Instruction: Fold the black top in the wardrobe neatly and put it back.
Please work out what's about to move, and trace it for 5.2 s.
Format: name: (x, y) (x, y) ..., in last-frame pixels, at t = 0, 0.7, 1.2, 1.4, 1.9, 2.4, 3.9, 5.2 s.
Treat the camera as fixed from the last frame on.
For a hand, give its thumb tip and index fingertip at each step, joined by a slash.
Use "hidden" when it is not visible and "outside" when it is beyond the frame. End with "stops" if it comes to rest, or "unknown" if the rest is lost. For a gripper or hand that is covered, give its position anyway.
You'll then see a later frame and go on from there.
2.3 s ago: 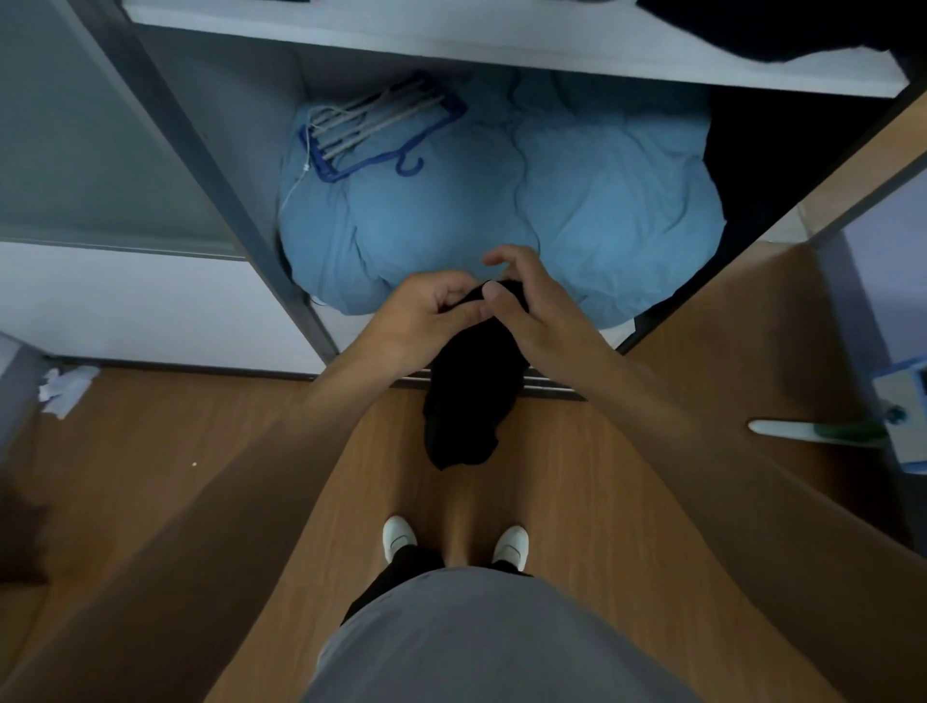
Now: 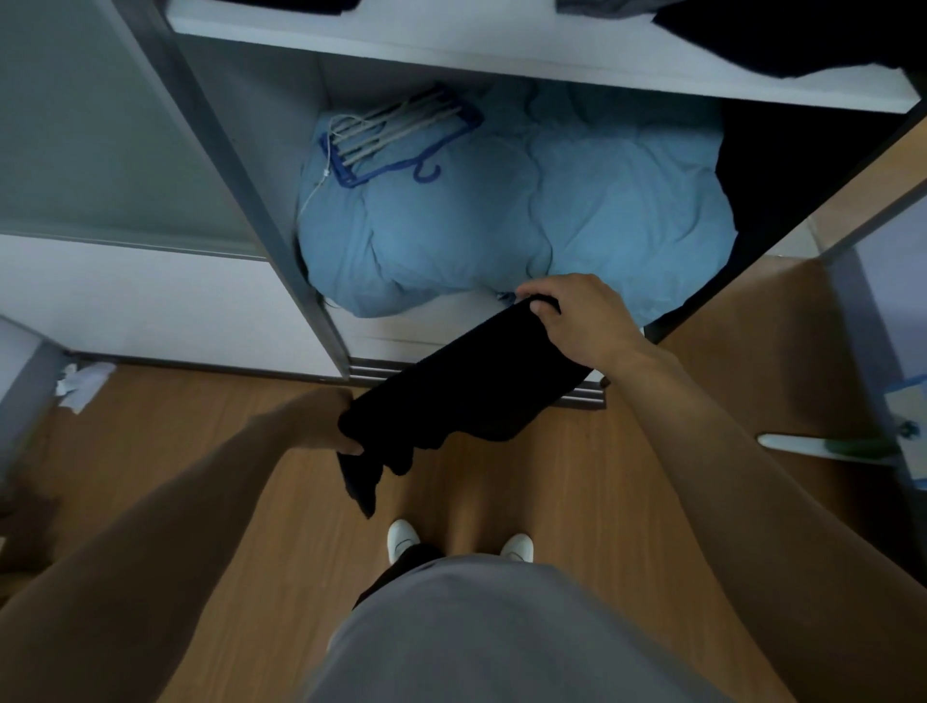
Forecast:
black top: (463, 384) (479, 423) (485, 403) (467, 403) (488, 398) (490, 397) (488, 394) (514, 395)
left hand: (366, 434)/(362, 397) (327, 388)/(343, 386) (355, 396)/(357, 398) (349, 366)/(358, 365) (433, 319)/(435, 326) (453, 360)/(461, 311) (403, 384)/(421, 391) unknown
right hand: (536, 301)/(515, 291) (496, 379)/(530, 393) (529, 350)/(524, 359) (465, 373)/(498, 373) (458, 353)/(436, 344) (448, 322)/(441, 333) (492, 295)/(535, 328) (505, 337)/(509, 324)

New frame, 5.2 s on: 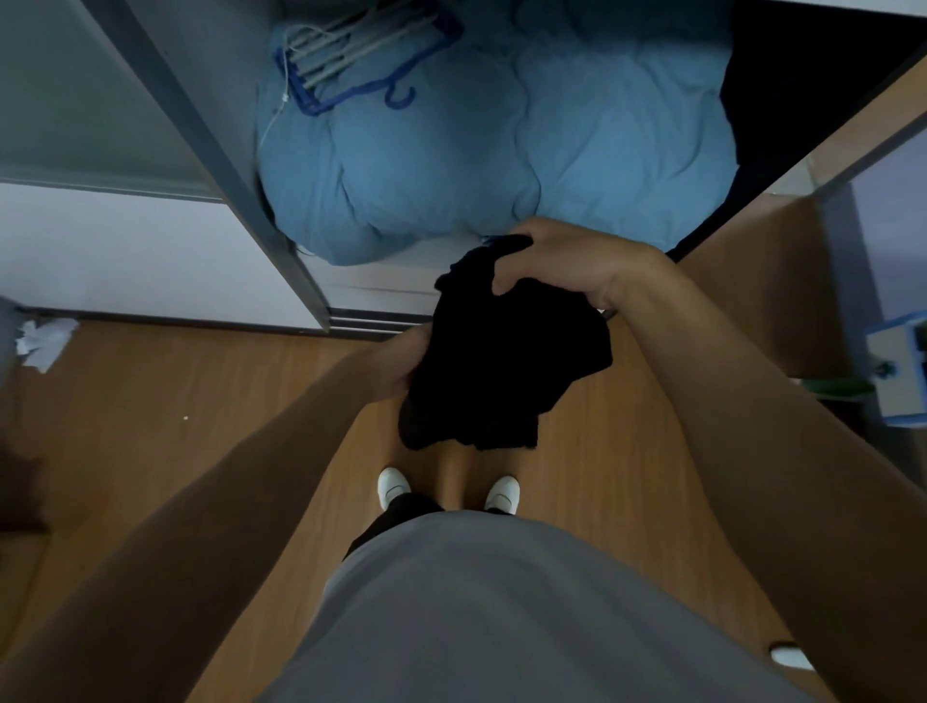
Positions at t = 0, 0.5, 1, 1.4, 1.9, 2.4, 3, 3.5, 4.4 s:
black top: (500, 351) (524, 353) (474, 348) (488, 317) (481, 336) (468, 280) (472, 308) (475, 289) (462, 306)
right hand: (489, 287)/(494, 273) (580, 242)/(567, 221) (509, 326)/(506, 344) (541, 278)/(528, 270) (521, 265)/(511, 264) (553, 254)/(539, 248) (547, 228)/(519, 230) (559, 228)/(575, 203) (491, 304)/(502, 298)

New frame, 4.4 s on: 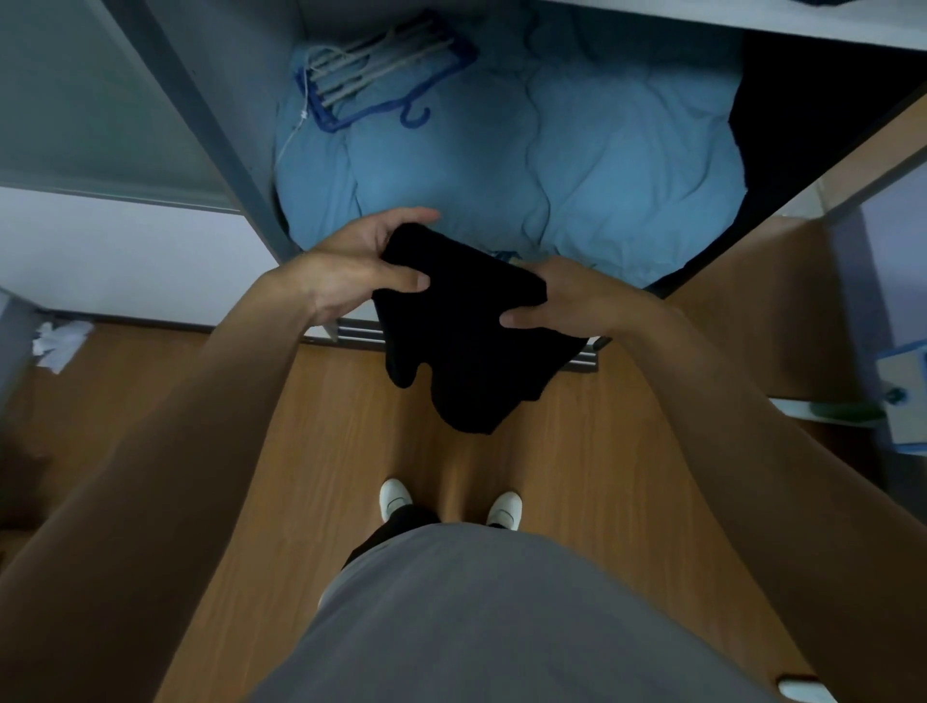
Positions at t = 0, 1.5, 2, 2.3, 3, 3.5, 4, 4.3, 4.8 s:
black top: (471, 322) (413, 313) (366, 194) (324, 20) outside outside stops
left hand: (424, 291)/(438, 226) (334, 308)/(355, 240) (268, 182)/(276, 141) outside outside outside outside outside outside
right hand: (499, 320)/(510, 315) (459, 275)/(452, 257) (461, 170)/(445, 154) outside outside outside outside outside outside

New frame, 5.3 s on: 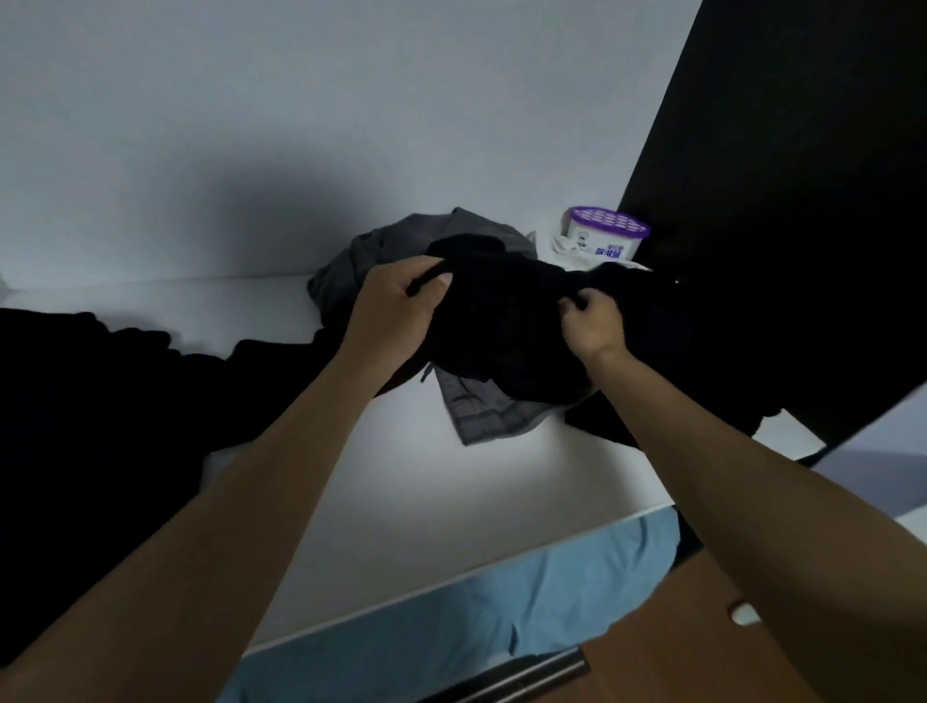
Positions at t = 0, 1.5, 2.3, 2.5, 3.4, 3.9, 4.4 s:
black long-sleeved top with white logo: (500, 319) outside outside outside outside outside outside
left hand: (445, 274)/(461, 279) outside unknown
right hand: (563, 300)/(560, 306) outside outside outside outside unknown

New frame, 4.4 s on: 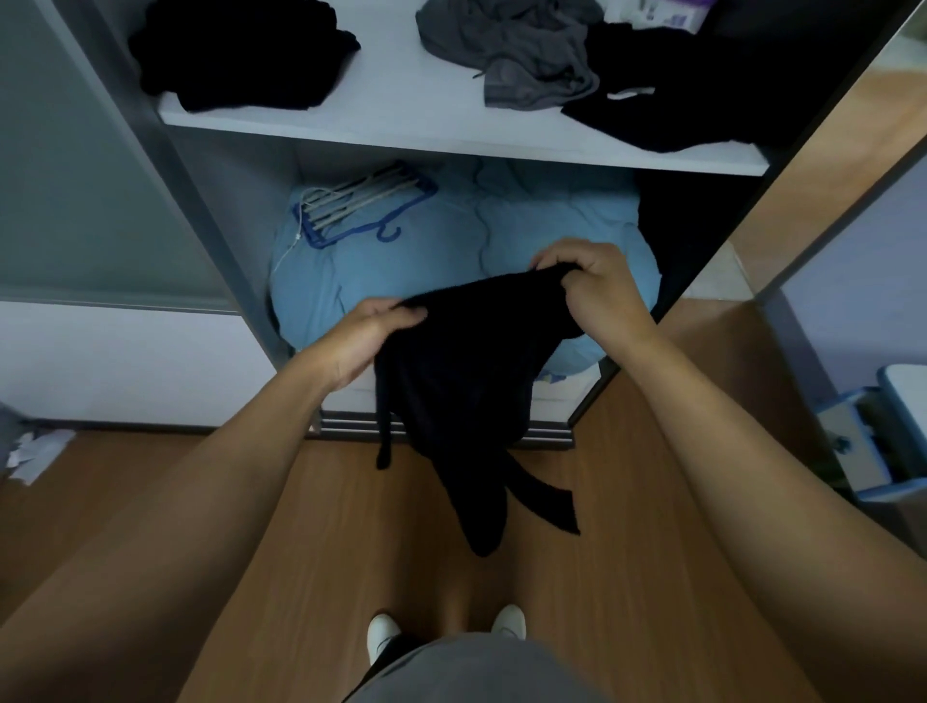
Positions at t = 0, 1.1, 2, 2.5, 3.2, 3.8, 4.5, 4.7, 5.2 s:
black long-sleeved top with white logo: (471, 370) (408, 353) (428, 440) (457, 428) (433, 429) (426, 427) (460, 414) stops
left hand: (428, 315)/(440, 315) (315, 256)/(342, 265) (385, 389)/(371, 327) (424, 395)/(463, 338) (402, 332)/(414, 340) (397, 350)/(413, 333) (376, 373)/(377, 398) (366, 336)/(369, 371) (387, 412)/(388, 409)
right hand: (570, 283)/(536, 284) (526, 314)/(517, 327) (455, 346)/(418, 361) (488, 337)/(465, 364) (475, 373)/(481, 387) (449, 370)/(445, 375) (554, 314)/(538, 321) (506, 375)/(512, 380) (564, 341)/(553, 335)

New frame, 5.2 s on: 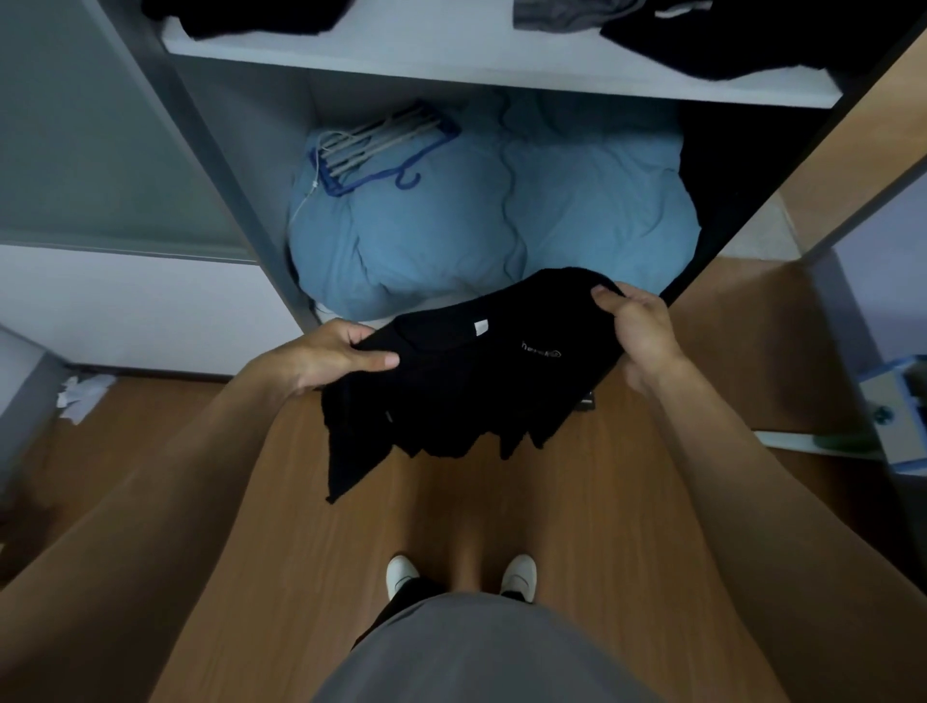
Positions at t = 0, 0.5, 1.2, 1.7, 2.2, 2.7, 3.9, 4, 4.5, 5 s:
black long-sleeved top with white logo: (471, 370) (494, 386) (476, 383) (474, 387) (474, 417) (492, 396) (460, 398) (469, 399) (487, 410) (486, 417)
left hand: (399, 362)/(401, 360) (452, 305)/(449, 331) (489, 325)/(492, 341) (486, 329)/(462, 344) (449, 344)/(440, 331) (447, 336)/(450, 347) (391, 333)/(420, 326) (391, 335)/(419, 329) (405, 388)/(415, 394) (382, 410)/(404, 406)
right hand: (588, 293)/(576, 287) (550, 322)/(543, 339) (457, 397)/(454, 352) (482, 320)/(490, 286) (466, 298)/(457, 301) (474, 318)/(487, 310) (542, 350)/(514, 360) (514, 354)/(492, 365) (482, 336)/(511, 366) (504, 349)/(499, 357)

